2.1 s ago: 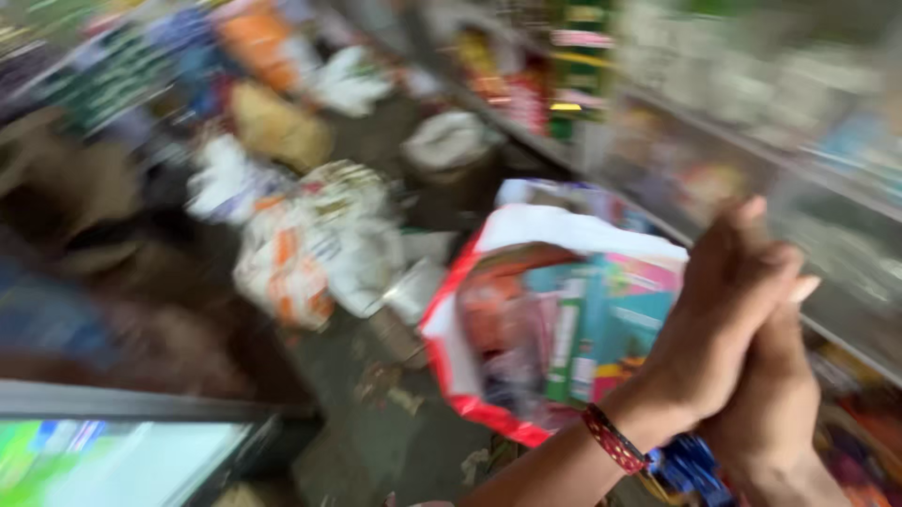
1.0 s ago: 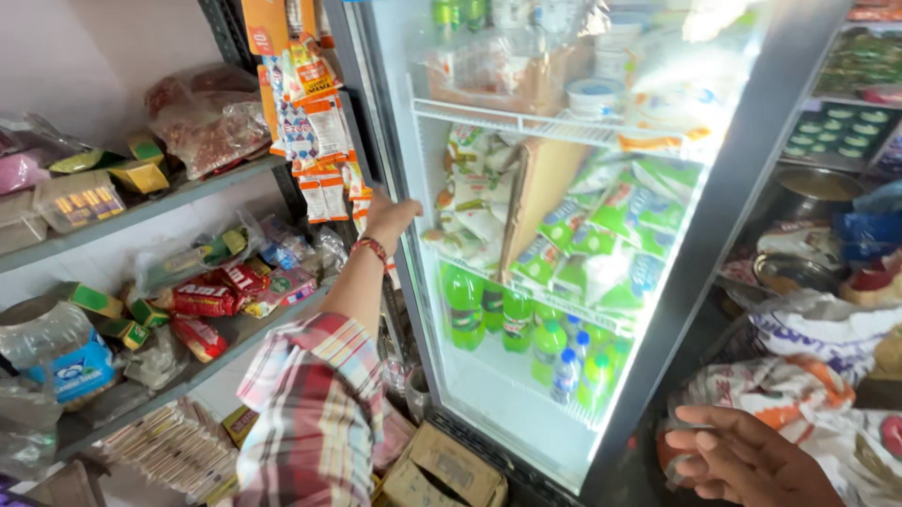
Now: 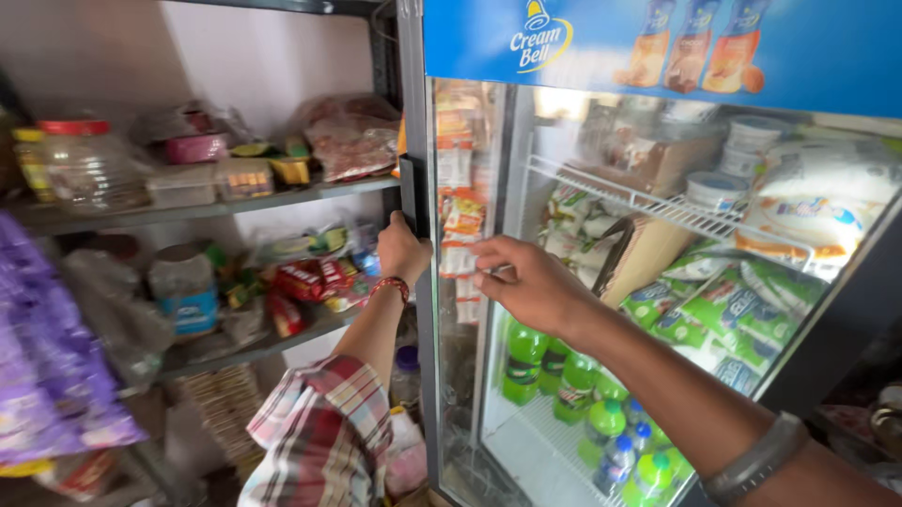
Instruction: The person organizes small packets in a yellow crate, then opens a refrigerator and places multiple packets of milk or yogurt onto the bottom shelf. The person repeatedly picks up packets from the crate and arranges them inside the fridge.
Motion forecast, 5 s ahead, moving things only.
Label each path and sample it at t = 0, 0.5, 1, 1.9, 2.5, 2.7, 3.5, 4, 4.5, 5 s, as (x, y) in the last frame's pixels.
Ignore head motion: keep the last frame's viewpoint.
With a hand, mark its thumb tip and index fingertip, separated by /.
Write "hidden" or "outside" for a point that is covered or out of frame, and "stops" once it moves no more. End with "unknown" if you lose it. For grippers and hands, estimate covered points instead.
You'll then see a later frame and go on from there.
glass refrigerator door: (606, 268) (541, 361) outside outside (498, 442) (498, 382) (600, 309) (708, 427) outside outside
left hand: (419, 239)/(405, 224) (311, 441)/(266, 390) unknown
right hand: (474, 286)/(472, 257) outside/(365, 504) unknown

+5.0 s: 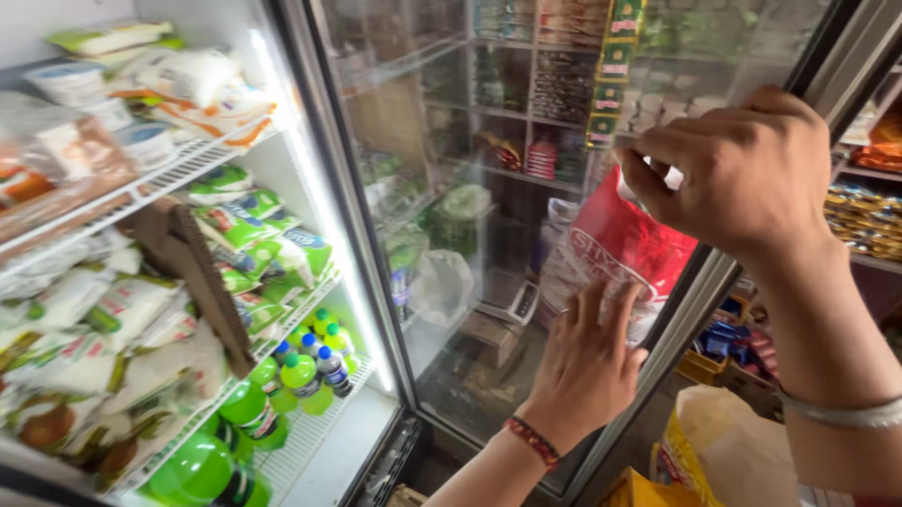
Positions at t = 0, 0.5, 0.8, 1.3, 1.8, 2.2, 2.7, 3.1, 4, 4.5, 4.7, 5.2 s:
glass refrigerator door: (543, 211) (533, 176) (470, 184) (451, 337) stops
white and green buttermilk pouch: hidden hidden hidden hidden hidden hidden hidden (225, 466) (281, 481) (293, 499) (296, 503) outside
white and green buttermilk pouch: hidden hidden hidden hidden hidden hidden hidden (279, 471) (279, 471) (267, 435) (269, 436) (336, 494)
left hand: (647, 355)/(637, 287) (577, 316)/(592, 270) (490, 315)/(492, 283) (333, 486)/(313, 471) (358, 498)/(352, 494) (367, 485)/(357, 482) outside outside (299, 499)/outside outside outside outside
right hand: (625, 145)/(646, 155) (476, 219)/(475, 217) (331, 317)/(330, 319) (325, 456)/(306, 460) (369, 478)/(364, 477) (367, 463)/(361, 464) (300, 476)/(292, 471) (236, 465)/(237, 451) (275, 469)/(275, 473) (253, 439)/(249, 437) (257, 429)/(253, 422) (341, 470)/(329, 479)

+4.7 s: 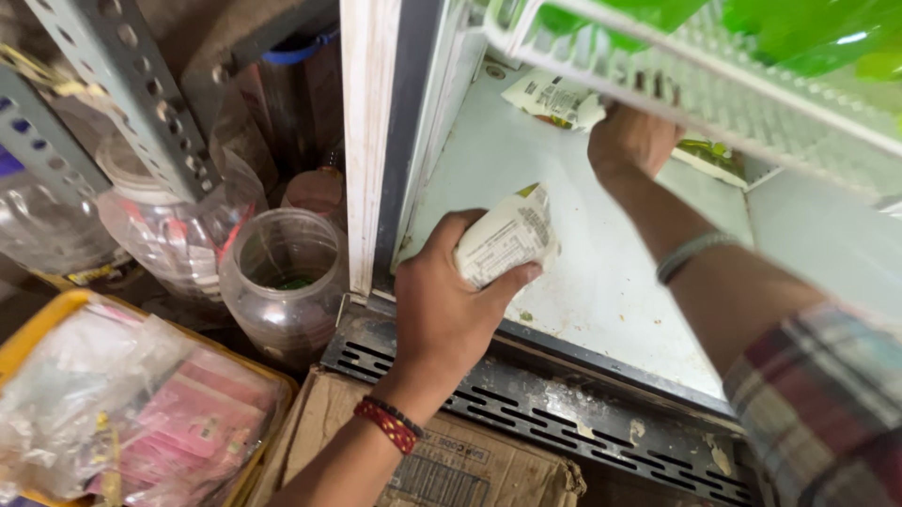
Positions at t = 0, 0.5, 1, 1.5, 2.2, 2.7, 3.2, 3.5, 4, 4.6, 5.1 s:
white and green buttermilk pouch: (505, 239) (474, 355) outside outside hidden hidden hidden hidden hidden hidden hidden
white and green buttermilk pouch: (634, 120) (627, 352) hidden hidden hidden hidden hidden hidden hidden hidden hidden
left hand: (534, 266)/(501, 226) (607, 443)/(499, 351) unknown
right hand: (618, 107)/(626, 94) (634, 332)/(594, 301) outside unknown

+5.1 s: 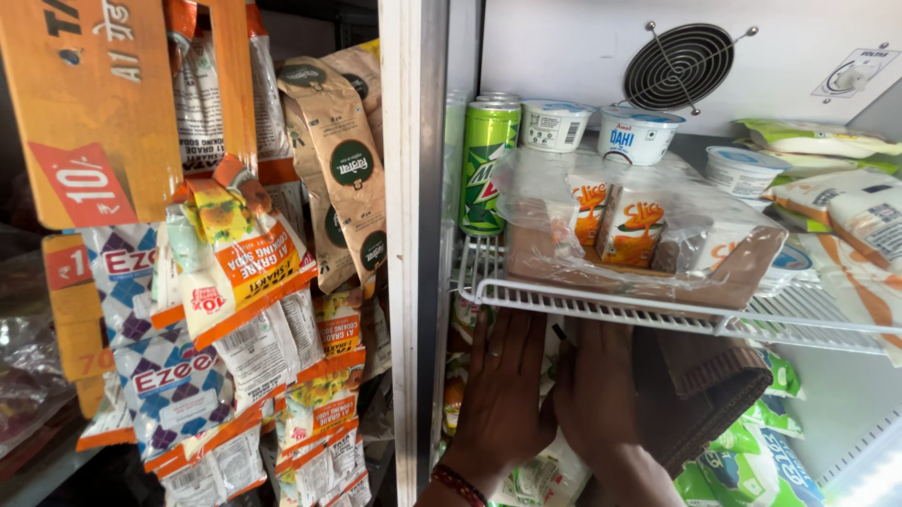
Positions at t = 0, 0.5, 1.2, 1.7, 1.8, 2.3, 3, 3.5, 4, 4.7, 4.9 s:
white and green buttermilk pouch: (547, 352) (558, 367) hidden hidden hidden hidden hidden hidden hidden hidden hidden
white and green buttermilk pouch: hidden hidden hidden hidden hidden hidden outside (495, 497) outside outside outside
white and green buttermilk pouch: hidden hidden hidden hidden hidden hidden (570, 504) (572, 503) outside outside outside
white and green buttermilk pouch: hidden hidden hidden hidden hidden hidden (528, 490) (531, 492) (534, 506) outside outside
left hand: (554, 394)/(534, 313) (552, 418)/(543, 350) outside outside outside outside outside outside/(491, 498) outside outside outside
right hand: (571, 357)/(581, 305) (585, 384)/(598, 329) outside outside outside outside outside/(545, 482) (549, 500)/(539, 485) outside/(551, 495) outside outside

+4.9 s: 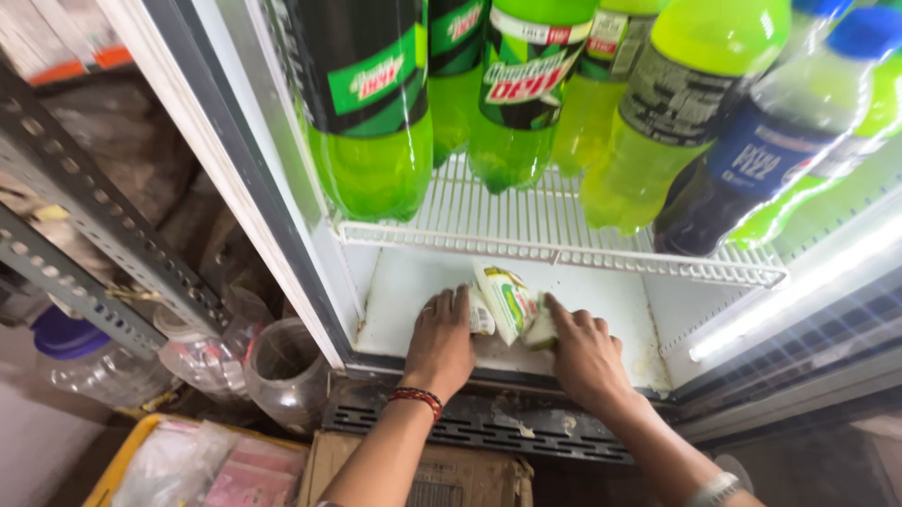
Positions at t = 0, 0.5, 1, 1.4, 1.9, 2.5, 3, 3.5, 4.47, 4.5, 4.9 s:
white and green buttermilk pouch: (471, 313) (454, 349) (385, 279) hidden hidden hidden hidden hidden hidden hidden hidden
white and green buttermilk pouch: (544, 324) (603, 391) (606, 303) outside hidden hidden hidden hidden hidden hidden hidden
left hand: (470, 340)/(460, 281) (402, 326)/(432, 314) (365, 265)/(384, 214) unknown
right hand: (551, 348)/(557, 289) (673, 356)/(590, 349) (662, 269)/(590, 255) unknown

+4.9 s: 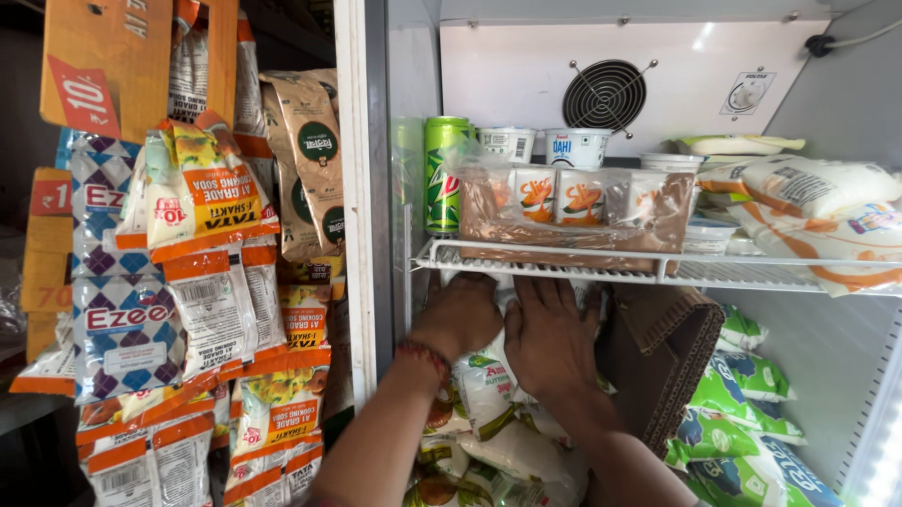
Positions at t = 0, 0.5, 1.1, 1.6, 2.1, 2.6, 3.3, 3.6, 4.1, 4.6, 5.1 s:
white and green buttermilk pouch: (479, 284) (473, 291) hidden hidden hidden (484, 309) stops
white and green buttermilk pouch: (543, 296) (537, 303) hidden hidden hidden (562, 325) stops
white and green buttermilk pouch: hidden hidden outside outside outside outside (538, 343) (530, 394) (447, 464) (442, 458) (440, 498)
left hand: (500, 306)/(487, 287) (488, 347)/(485, 281) outside outside outside outside (570, 389)/(535, 322) (549, 415)/(529, 364) outside/(434, 473) outside/(420, 487) outside/(445, 496)
right hand: (514, 308)/(522, 274) (512, 324)/(528, 276) outside outside outside outside (574, 408)/(558, 323) (551, 472)/(540, 368) outside/(448, 478) (485, 492)/(442, 464) outside/(446, 457)

